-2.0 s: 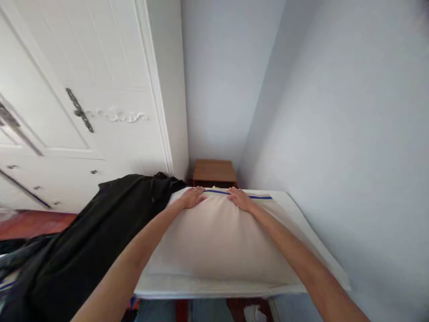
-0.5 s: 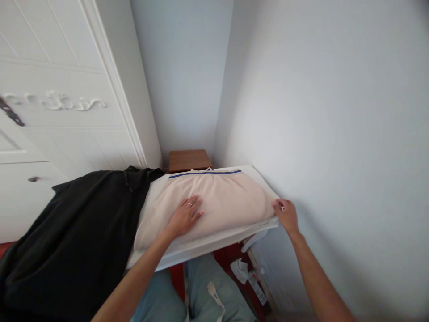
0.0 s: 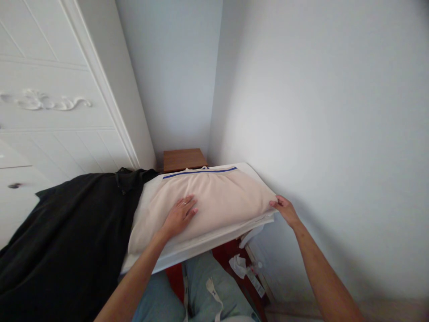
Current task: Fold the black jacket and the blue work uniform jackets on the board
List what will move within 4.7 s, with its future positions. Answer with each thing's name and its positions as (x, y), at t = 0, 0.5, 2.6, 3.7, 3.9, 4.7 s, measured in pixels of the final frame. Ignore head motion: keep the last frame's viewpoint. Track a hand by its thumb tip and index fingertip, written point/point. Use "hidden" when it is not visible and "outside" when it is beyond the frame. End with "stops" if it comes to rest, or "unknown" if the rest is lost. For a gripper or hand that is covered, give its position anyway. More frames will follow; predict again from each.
left hand: (196, 210)/(197, 201) (194, 208)/(196, 201) (172, 209)/(171, 202) (157, 180)/(158, 184) (186, 196)/(184, 186) (168, 198)/(170, 194)

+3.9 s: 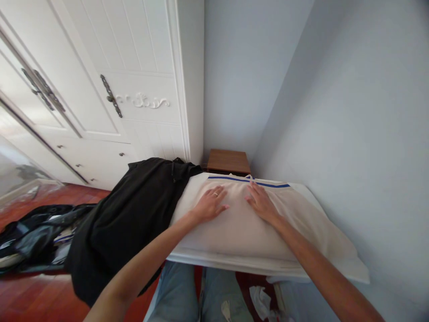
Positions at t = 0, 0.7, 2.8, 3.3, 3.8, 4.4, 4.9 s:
folded beige garment with blue stripe: (249, 220) (249, 220) (286, 251) (298, 248) (308, 239) (312, 236) (309, 232)
left hand: (224, 203)/(224, 191) (207, 198)/(209, 194) (230, 205)/(214, 193) (264, 186)/(254, 174) (282, 200)/(280, 189) (282, 200)/(276, 189) (262, 188)/(264, 186)
right hand: (248, 197)/(247, 186) (294, 205)/(296, 198) (334, 299)/(315, 285) unknown

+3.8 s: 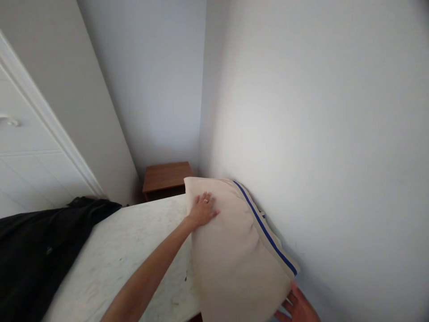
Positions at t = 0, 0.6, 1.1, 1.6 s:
folded beige garment with blue stripe: (235, 250) (234, 250) (223, 257) (223, 257)
left hand: (216, 210)/(213, 198) (216, 210)/(211, 199) (193, 206)/(196, 202) outside

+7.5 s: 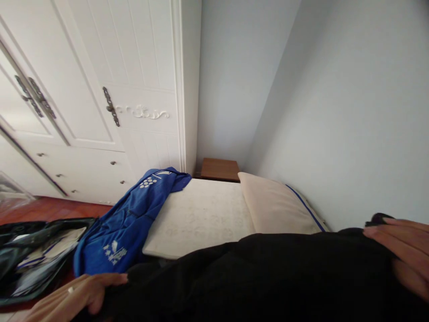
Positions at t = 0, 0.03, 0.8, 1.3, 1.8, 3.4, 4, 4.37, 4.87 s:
black jacket: (245, 244) (243, 243) (210, 234) (206, 226) (206, 226) (209, 241) (216, 244) stops

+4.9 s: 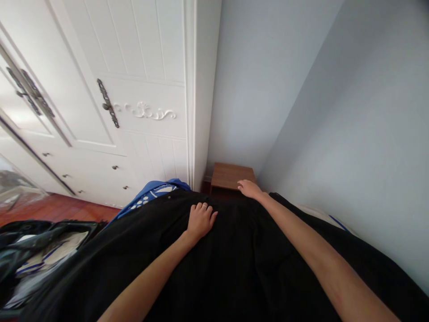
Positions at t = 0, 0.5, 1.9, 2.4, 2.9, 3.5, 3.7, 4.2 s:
black jacket: (228, 264) (230, 257) (226, 273) (229, 280) (230, 280) (228, 285) (228, 288) (231, 288)
left hand: (217, 212)/(210, 214) (213, 210)/(211, 213) (187, 207)/(183, 202) (183, 205)/(179, 203) (179, 180)/(174, 192) (174, 193)/(173, 189) (174, 186)/(168, 194) unknown
right hand: (238, 187)/(238, 185) (229, 202)/(232, 200) (272, 218)/(272, 224) (270, 206)/(269, 201) (301, 227)/(299, 219) (308, 212)/(307, 212) (298, 212)/(297, 211) (297, 203)/(302, 212)

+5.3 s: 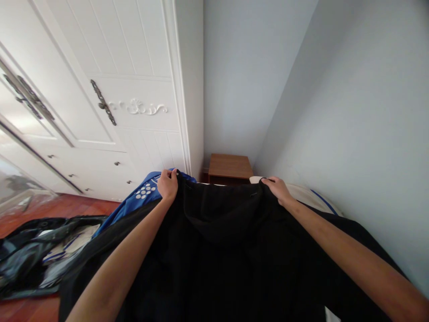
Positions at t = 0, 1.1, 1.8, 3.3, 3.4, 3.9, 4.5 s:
black jacket: (225, 255) (221, 256) (230, 268) (230, 268) (230, 268) (225, 268) (237, 277)
left hand: (175, 170)/(174, 173) (199, 191)/(195, 193) (189, 200)/(189, 188) (211, 280)/(214, 256) (191, 264)/(191, 247) outside outside/(155, 319)
right hand: (262, 179)/(262, 181) (242, 202)/(241, 208) (235, 232)/(228, 209) (246, 311)/(237, 270) (263, 276)/(257, 242) (189, 220)/(197, 205) (206, 204)/(206, 203)

